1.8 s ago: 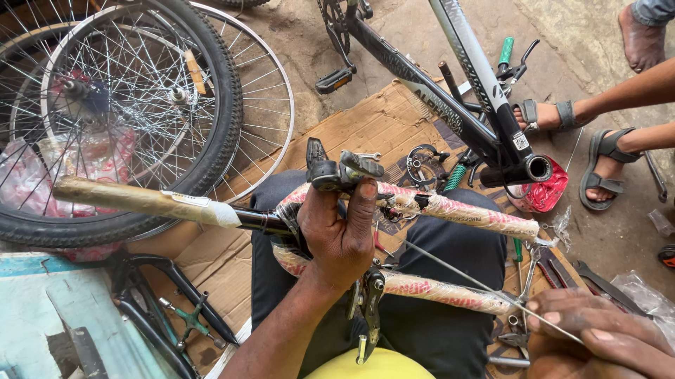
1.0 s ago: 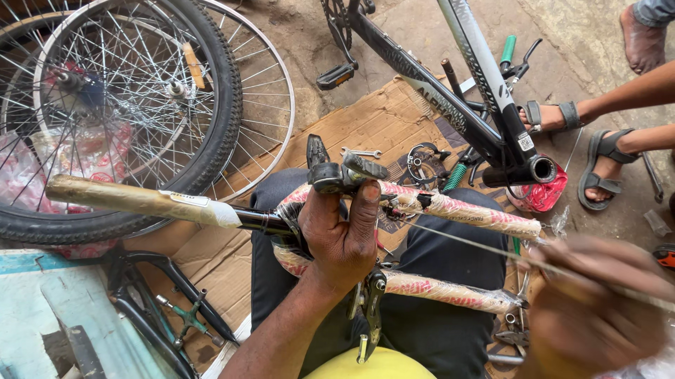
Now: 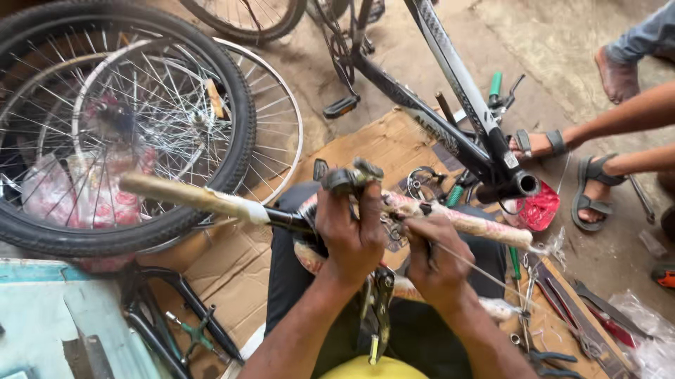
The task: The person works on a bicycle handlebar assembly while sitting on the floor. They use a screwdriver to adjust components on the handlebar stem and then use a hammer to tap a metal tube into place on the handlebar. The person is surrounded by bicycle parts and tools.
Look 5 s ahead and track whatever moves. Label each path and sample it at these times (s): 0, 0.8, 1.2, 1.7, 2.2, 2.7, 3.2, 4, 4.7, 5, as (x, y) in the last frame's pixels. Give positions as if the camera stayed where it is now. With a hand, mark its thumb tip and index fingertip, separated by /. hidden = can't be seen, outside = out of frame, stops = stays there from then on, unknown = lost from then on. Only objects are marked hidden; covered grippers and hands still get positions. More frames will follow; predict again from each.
plastic-wrapped bicycle fork: (302, 224) (314, 230) (306, 235) (297, 223) (287, 210) (286, 209) (297, 222) (304, 232) (304, 234) (305, 229)
black V-brake arm with pad: (348, 178) (358, 182) (348, 187) (330, 192) (320, 188) (330, 178) (347, 176) (346, 183) (351, 187) (353, 182)
thin metal spoke: (469, 265) (506, 250) (527, 242) (540, 285) (513, 264) (437, 286) hidden hidden (544, 267) (555, 265)
left hand: (373, 183)/(365, 177) (378, 192)/(372, 189) (370, 191)/(362, 191) (355, 197)/(348, 186) (345, 194)/(333, 177) (353, 183)/(343, 174) (369, 184)/(363, 180) (370, 190)/(363, 189) stops
right hand: (408, 226)/(412, 220) (411, 237)/(409, 227) (419, 242)/(420, 233) (440, 246)/(452, 238) (420, 233)/(431, 226) (405, 229)/(406, 223) (415, 218)/(415, 214) (436, 213)/(429, 219) (460, 217)/(466, 217) (470, 237)/(465, 228)

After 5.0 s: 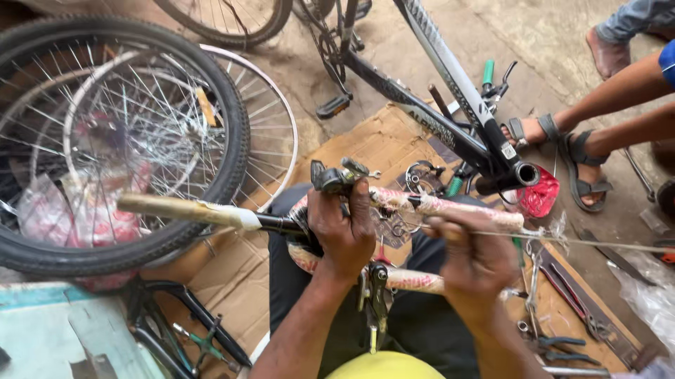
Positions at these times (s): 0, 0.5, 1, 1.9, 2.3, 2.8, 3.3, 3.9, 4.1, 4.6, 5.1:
plastic-wrapped bicycle fork: (296, 227) (294, 224) (295, 224) (294, 222) (293, 225) (293, 227) (290, 226) (286, 226) (285, 227) stops
black V-brake arm with pad: (340, 177) (337, 176) (338, 176) (420, 224) (430, 227) (422, 202) (410, 201) (413, 199) (411, 200) (443, 203) (431, 218)
thin metal spoke: (543, 239) (525, 215) (470, 301) hidden hidden hidden hidden hidden hidden hidden hidden
left hand: (361, 181)/(354, 180) (358, 181)/(351, 180) (362, 181)/(355, 182) (439, 240)/(429, 230) (450, 265)/(435, 237) (389, 254)/(375, 230) (378, 249)/(370, 228) (377, 248)/(369, 228) (377, 249)/(368, 229) (380, 253)/(370, 238) (393, 256)/(381, 237)
right hand: (459, 220)/(454, 211) (438, 212)/(432, 202) (404, 250)/(405, 239) (481, 289)/(503, 247) (433, 253)/(456, 209) (438, 226)/(439, 198) (428, 222)/(427, 196) (430, 217)/(429, 191) (425, 216)/(424, 191) (457, 218)/(447, 195) (447, 228)/(442, 208)

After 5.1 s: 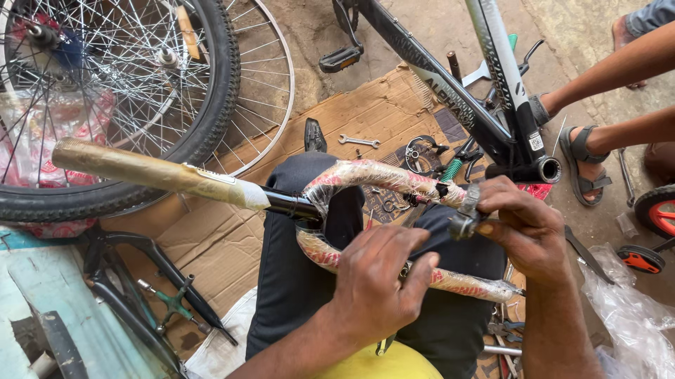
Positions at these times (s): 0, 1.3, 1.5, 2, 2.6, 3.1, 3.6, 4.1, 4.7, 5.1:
plastic-wrapped bicycle fork: (310, 210) (313, 215) (316, 213) (314, 212) (312, 212) (321, 201) (316, 200) (316, 188) (318, 184) (315, 181)
black V-brake arm with pad: (466, 217) (437, 191) (437, 189) (424, 186) (414, 185) (414, 181) (422, 181) (424, 169) (410, 169) (401, 169)
left hand: (433, 257)/(423, 234) (418, 250)/(413, 229) (418, 250)/(413, 231) (418, 251)/(413, 228) (418, 245)/(403, 211) (398, 242)/(403, 202) (398, 242)/(405, 194) (394, 228)/(405, 190) (395, 214)/(389, 183) (395, 213)/(389, 178)
right hand: (481, 230)/(484, 208) (460, 203)/(450, 181) (463, 196)/(452, 177) (455, 191)/(440, 180) (432, 183)/(426, 169) (423, 178)/(430, 164) (440, 146)/(451, 127) (432, 168)/(438, 169) (425, 166)/(427, 157) (415, 173)/(416, 159)

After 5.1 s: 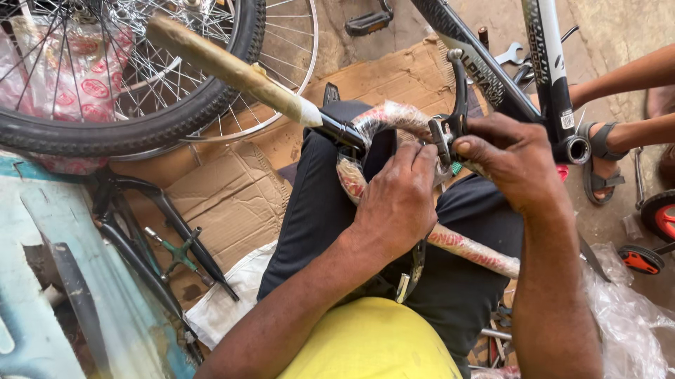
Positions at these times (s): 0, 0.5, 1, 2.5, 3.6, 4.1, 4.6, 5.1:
plastic-wrapped bicycle fork: (353, 140) (352, 144) (414, 106) (426, 117) (434, 111) (442, 120) (449, 127) (439, 138)
black V-brake arm with pad: (451, 132) (448, 137) (478, 183) (460, 190) (465, 205) stops
left hand: (433, 181)/(432, 144) (352, 191)/(336, 171) (372, 87)/(431, 88) (421, 91)/(451, 112) (419, 88)/(453, 110) (430, 101)/(461, 121) (443, 105)/(469, 124) (439, 113)/(462, 128)
right hand: (457, 143)/(458, 131) (457, 140)/(439, 135) (510, 191)/(456, 181) (481, 201)/(447, 189) (598, 232)/(581, 225) (536, 153)/(538, 114) (510, 225)/(524, 218) (461, 240)/(466, 210)

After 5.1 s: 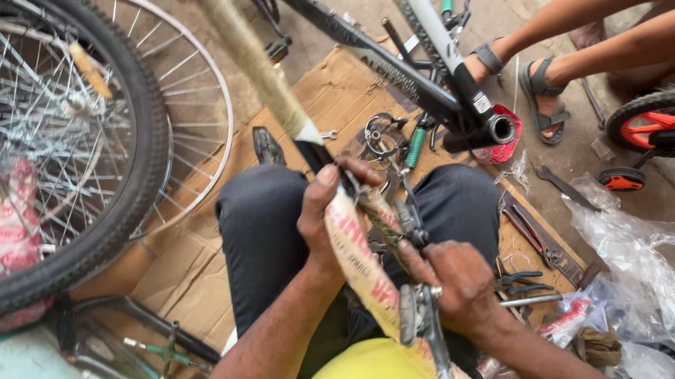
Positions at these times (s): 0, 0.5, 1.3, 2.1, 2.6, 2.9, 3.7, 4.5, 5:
plastic-wrapped bicycle fork: (343, 184) (339, 183) (334, 181) (345, 209) (281, 216) (148, 166) (180, 164) (286, 209) (286, 206)
black V-brake arm with pad: (411, 218) (411, 218) (411, 218) (411, 218) (378, 205) (312, 149) (304, 146) (346, 174) (361, 183)
left hand: (323, 172)/(357, 171) (320, 176)/(355, 167) (308, 177)/(359, 170) (305, 187)/(382, 187) (361, 197)/(389, 193) (291, 116)/(314, 127) (260, 86)/(300, 107) (357, 150)/(354, 154) (361, 153)/(371, 165)
right hand: (411, 267)/(402, 239) (401, 259)/(401, 239) (454, 244)/(453, 229) (460, 270)/(462, 250) (436, 256)/(433, 234) (396, 210)/(398, 205) (330, 188)/(322, 181) (408, 204)/(407, 190) (399, 215)/(401, 200)

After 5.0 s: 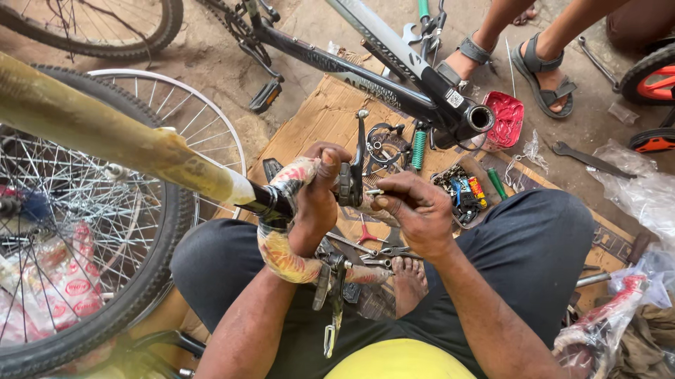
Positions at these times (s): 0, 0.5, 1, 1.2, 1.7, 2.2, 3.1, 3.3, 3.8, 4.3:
small silver bolt: (374, 193) (368, 196) (367, 196) (367, 196) (365, 196) (363, 195) (359, 192) (361, 197) (358, 195) (356, 193)
left hand: (327, 152)/(345, 160) (319, 147)/(340, 157) (325, 147)/(342, 156) (325, 148)/(341, 156) (330, 149)/(343, 158) (331, 149)/(339, 155) (320, 151)/(335, 157) (324, 150)/(336, 157) (319, 150)/(328, 157) (317, 146)/(329, 153)
right hand: (381, 200)/(379, 185) (372, 205)/(372, 191) (370, 204)/(371, 190) (368, 203)/(371, 189) (367, 192)/(381, 201) (361, 191)/(364, 169) (356, 190)/(358, 172) (357, 195)/(359, 173) (354, 188)/(351, 170) (353, 190)/(355, 171)

